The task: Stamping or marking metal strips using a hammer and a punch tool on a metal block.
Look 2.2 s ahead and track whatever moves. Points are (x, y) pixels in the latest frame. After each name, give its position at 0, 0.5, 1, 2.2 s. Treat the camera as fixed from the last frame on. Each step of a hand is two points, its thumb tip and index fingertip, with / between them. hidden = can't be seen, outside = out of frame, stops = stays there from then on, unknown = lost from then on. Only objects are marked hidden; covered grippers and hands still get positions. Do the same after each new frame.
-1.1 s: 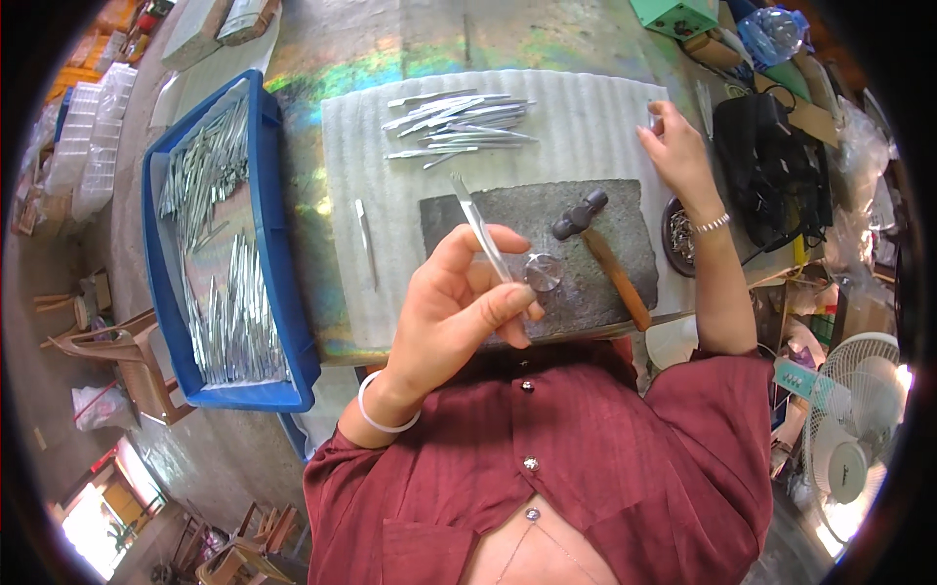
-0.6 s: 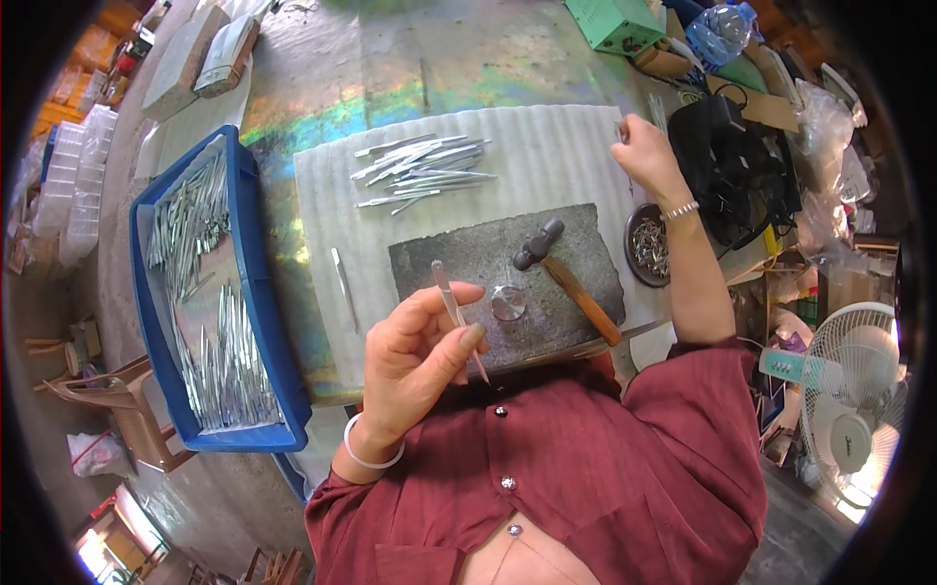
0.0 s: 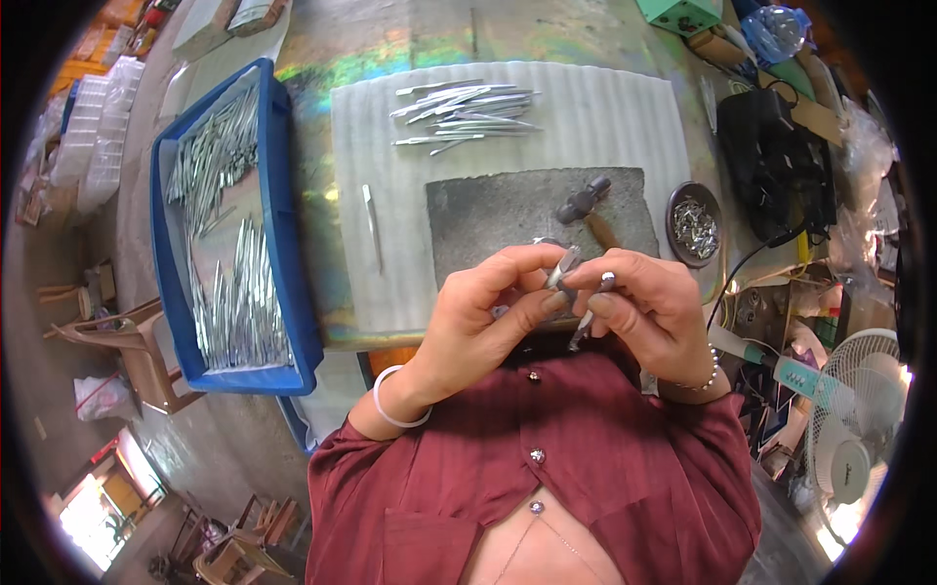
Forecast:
flat silver metal strip: (561, 271) (544, 290) (549, 299) (563, 361)
slim metal tool with rounded tip: (593, 309) (571, 298) (567, 298) (600, 380)
left hand: (551, 300)/(555, 254) (535, 309)/(537, 290) (547, 322)/(541, 306) (589, 343)/(563, 342)
right hand: (593, 297)/(581, 286) (552, 303)/(558, 284) (553, 309)/(560, 294) (586, 282)/(587, 302)

